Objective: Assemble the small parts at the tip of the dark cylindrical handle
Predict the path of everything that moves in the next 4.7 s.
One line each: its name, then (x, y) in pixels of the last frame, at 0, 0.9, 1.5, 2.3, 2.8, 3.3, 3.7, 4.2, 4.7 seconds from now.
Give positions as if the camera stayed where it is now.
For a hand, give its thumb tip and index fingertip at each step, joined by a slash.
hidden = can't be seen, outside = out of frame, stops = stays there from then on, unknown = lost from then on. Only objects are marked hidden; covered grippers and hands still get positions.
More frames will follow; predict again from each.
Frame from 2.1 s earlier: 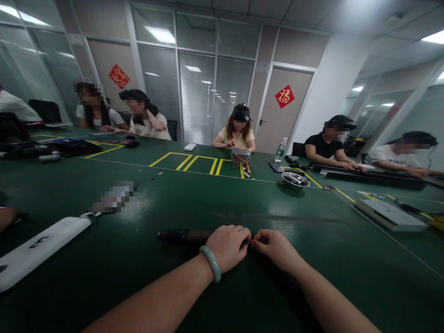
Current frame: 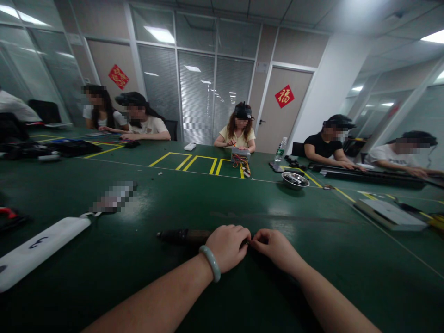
dark cylindrical tool handle with cord: (205, 238) (205, 238) (204, 237) (204, 237) (203, 240) (206, 240) (312, 232) (351, 241) (397, 252)
left hand: (247, 245)/(249, 242) (247, 245)/(248, 242) (247, 246)/(248, 242) (247, 244)/(248, 240) (247, 248)/(249, 243) (250, 254)/(255, 241) (247, 249)/(250, 238) (233, 237)/(231, 219) unknown
right hand: (253, 242)/(254, 246) (254, 243)/(254, 247) (253, 243)/(255, 247) (253, 241)/(253, 245) (252, 245)/(252, 246) (254, 245)/(253, 243) (359, 255)/(360, 260) unknown

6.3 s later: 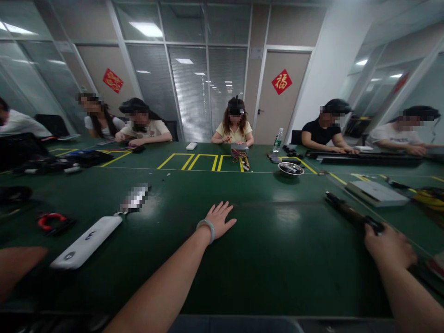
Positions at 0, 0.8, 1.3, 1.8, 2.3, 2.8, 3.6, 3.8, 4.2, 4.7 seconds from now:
dark cylindrical tool handle with cord: hidden (220, 215) (216, 219) (215, 220) (214, 217) (213, 220) (210, 220) stops

